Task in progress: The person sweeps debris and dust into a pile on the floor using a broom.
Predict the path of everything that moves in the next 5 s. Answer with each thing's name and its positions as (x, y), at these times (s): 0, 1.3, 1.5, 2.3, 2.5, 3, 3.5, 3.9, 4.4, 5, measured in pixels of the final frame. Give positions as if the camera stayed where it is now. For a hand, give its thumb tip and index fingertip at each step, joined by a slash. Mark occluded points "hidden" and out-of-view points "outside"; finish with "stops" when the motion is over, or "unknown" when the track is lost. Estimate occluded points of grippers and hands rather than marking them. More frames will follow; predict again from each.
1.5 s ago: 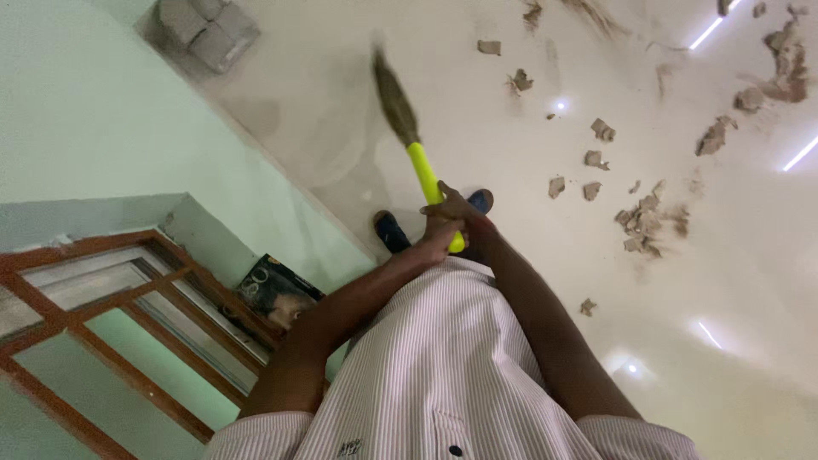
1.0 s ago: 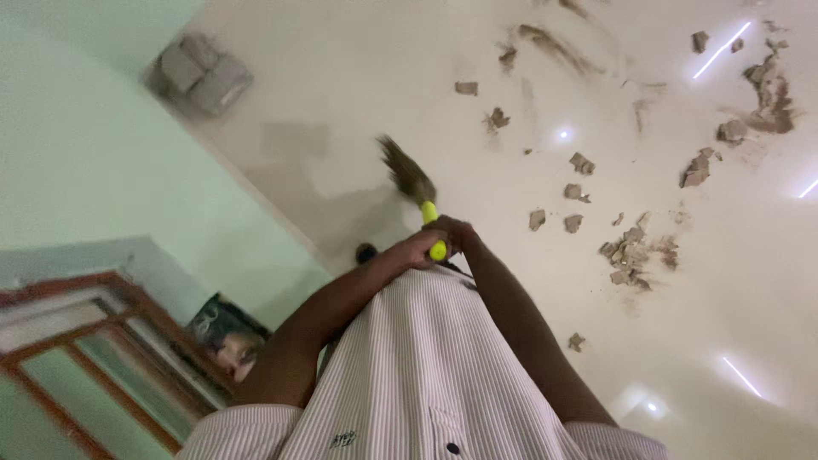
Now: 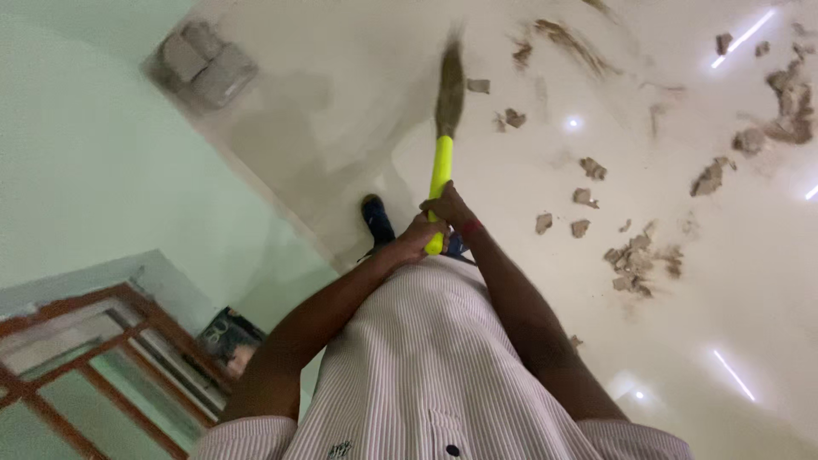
grass broom with neon yellow handle: (445, 139) (510, 184) (473, 140) (418, 164) (466, 166) (559, 160) (449, 96) (418, 110) (502, 126) (515, 86)
rectangular brown debris chunk: (478, 86) (478, 86) (478, 86) (478, 86) (478, 86) (478, 86) (478, 86) (478, 86) (525, 63) (568, 74)
jagged brown debris chunk: (514, 118) (514, 118) (514, 118) (514, 118) (514, 118) (644, 124) (610, 137) stops
left hand: (450, 228)/(448, 224) (470, 240)/(466, 241) (447, 222)/(447, 223) (435, 210)/(437, 212) (466, 219)/(467, 219) (509, 210)/(508, 209) (466, 177)/(462, 171) (452, 155)/(451, 157) (495, 177)/(494, 179) (478, 155)/(478, 155)
right hand: (422, 203)/(442, 189) (459, 220)/(462, 214) (433, 197)/(456, 187) (415, 215)/(414, 204) (447, 215)/(445, 210) (499, 188)/(514, 190) (436, 163)/(446, 151) (432, 162)/(416, 151) (475, 163)/(473, 166) (468, 134)/(485, 136)

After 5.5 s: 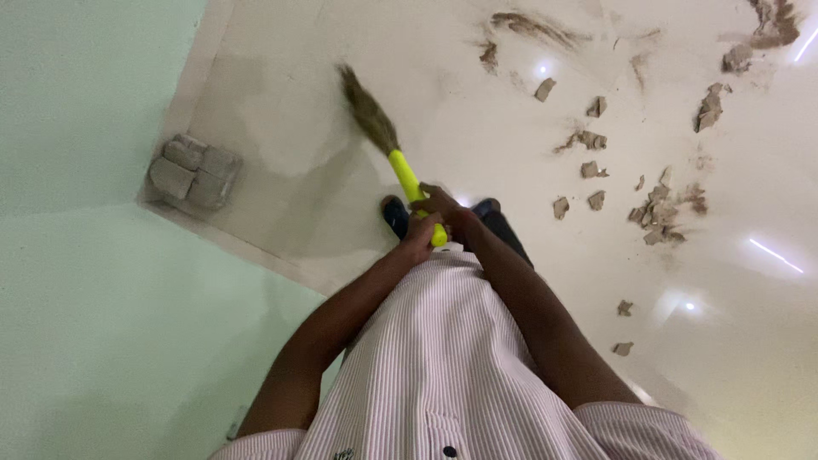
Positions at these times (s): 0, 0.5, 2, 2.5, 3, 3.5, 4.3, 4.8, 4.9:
grass broom with neon yellow handle: (395, 153) (479, 154) (456, 105) (533, 115) (554, 82) (409, 50) (540, 106) (524, 53) (506, 35)
left hand: (442, 218)/(438, 213) (491, 207)/(491, 207) (476, 156)/(475, 160) (514, 162)/(511, 166) (519, 152)/(516, 154) (457, 125)/(452, 123) (511, 160)/(506, 162) (490, 147)/(489, 129) (478, 139)/(476, 114)
right hand: (415, 208)/(420, 190) (472, 205)/(466, 196) (453, 160)/(445, 155) (494, 161)/(493, 156) (503, 131)/(518, 134) (422, 117)/(433, 93) (498, 136)/(502, 143) (477, 111)/(492, 112) (461, 104)/(480, 101)

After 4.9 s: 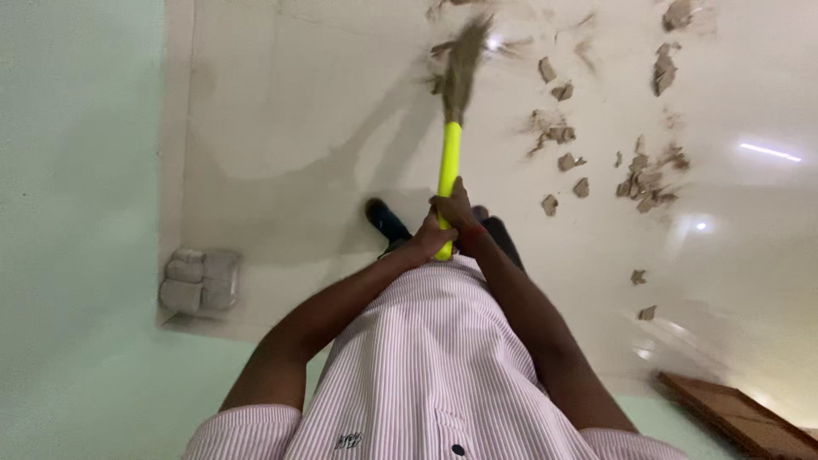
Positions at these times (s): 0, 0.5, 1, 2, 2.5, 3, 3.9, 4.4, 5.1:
grass broom with neon yellow handle: (452, 129) (378, 142) (488, 135) (431, 71) (441, 100) (530, 95) (379, 83) (493, 88) (431, 20)
small dusty debris clump: (437, 84) (437, 84) (479, 64) hidden hidden hidden hidden hidden hidden
left hand: (457, 232)/(448, 204) (435, 204)/(431, 197) (508, 203)/(511, 198) (482, 152)/(476, 148) (481, 146)/(482, 147) (517, 161)/(513, 164) (437, 134)/(435, 131) (486, 151)/(485, 153) (466, 115)/(453, 101)
right hand: (431, 200)/(447, 188) (402, 206)/(401, 184) (480, 184)/(478, 173) (439, 139)/(447, 123) (445, 147)/(448, 140) (495, 135)/(505, 141) (403, 132)/(410, 121) (460, 132)/(470, 133) (435, 93)/(446, 83)

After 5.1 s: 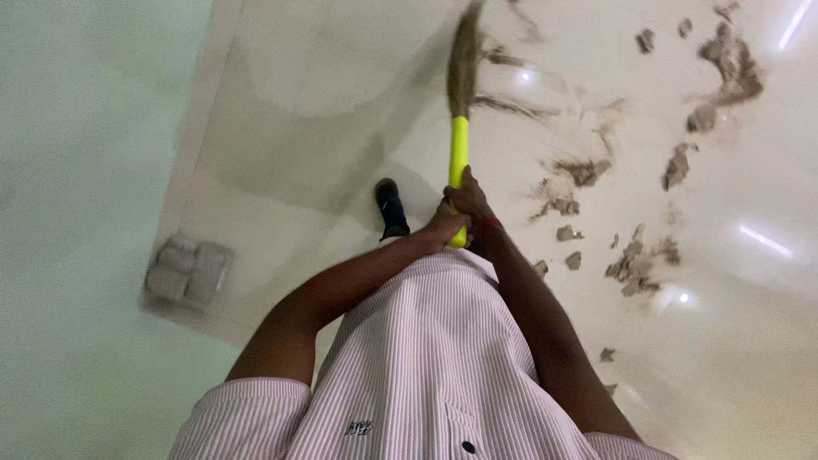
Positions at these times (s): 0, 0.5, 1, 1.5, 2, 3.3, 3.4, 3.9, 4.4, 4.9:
grass broom with neon yellow handle: (460, 121) (354, 159) (476, 158) (571, 136) (467, 81) (569, 111) (555, 86) (419, 67) (511, 104) (607, 126)
left hand: (472, 221)/(463, 200) (415, 202)/(413, 198) (481, 224)/(481, 225) (534, 205)/(531, 196) (501, 172)/(490, 160) (529, 176)/(525, 175) (519, 170)/(518, 164) (459, 153)/(458, 150) (516, 161)/(517, 165) (568, 157)/(561, 160)
right hand: (449, 184)/(462, 174) (395, 196)/(383, 195) (455, 199)/(458, 200) (514, 174)/(531, 172) (458, 152)/(468, 130) (512, 150)/(529, 152) (502, 141)/(522, 137) (431, 126)/(435, 125) (498, 128)/(490, 133) (542, 137)/(550, 150)

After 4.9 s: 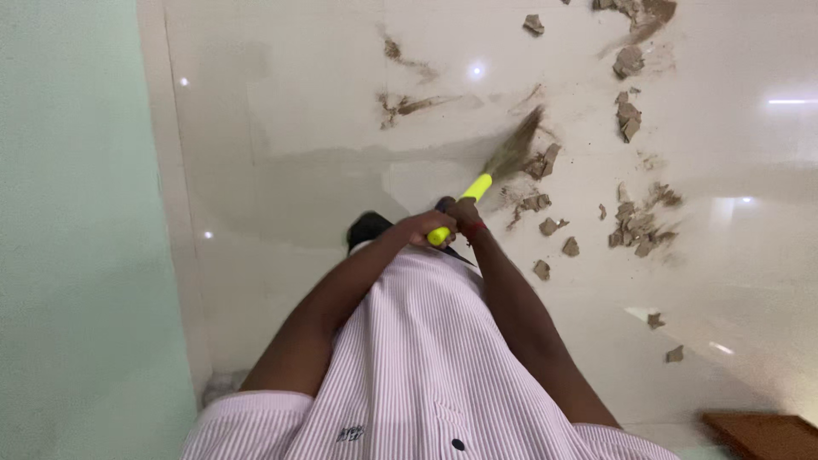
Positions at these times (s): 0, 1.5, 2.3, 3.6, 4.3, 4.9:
grass broom with neon yellow handle: (486, 178) (447, 155) (329, 110) (425, 117) (305, 132) (421, 135)
left hand: (458, 225)/(456, 229) (435, 201)/(436, 203) (378, 182)/(377, 178) (407, 202)/(408, 192) (350, 187)/(353, 184) (421, 185)/(423, 188)
right hand: (438, 208)/(454, 210) (413, 189)/(412, 190) (348, 173)/(357, 148) (399, 174)/(419, 165) (322, 182)/(335, 164) (401, 176)/(401, 170)

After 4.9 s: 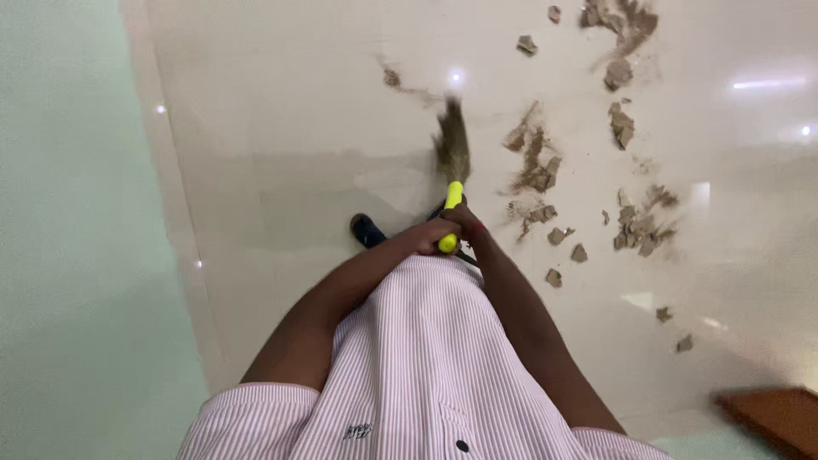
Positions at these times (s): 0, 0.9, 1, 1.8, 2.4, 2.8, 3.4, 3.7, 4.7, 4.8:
grass broom with neon yellow handle: (455, 181) (398, 118) (370, 131) (468, 131) (406, 70) (306, 122) (408, 117) (441, 102) (356, 110) (377, 109)
left hand: (461, 230)/(463, 232) (443, 195)/(440, 190) (428, 192)/(425, 188) (460, 181)/(460, 186) (429, 168)/(421, 152) (380, 166)/(380, 165) (422, 175)/(423, 178) (427, 169)/(429, 170) (392, 157)/(395, 160) (403, 161)/(407, 163)
right hand: (437, 220)/(435, 214) (407, 185)/(413, 159) (393, 189)/(396, 171) (439, 166)/(442, 170) (402, 148)/(419, 128) (344, 172)/(344, 144) (398, 173)/(401, 156) (413, 150)/(430, 147) (375, 168)/(369, 165) (380, 165)/(377, 158)

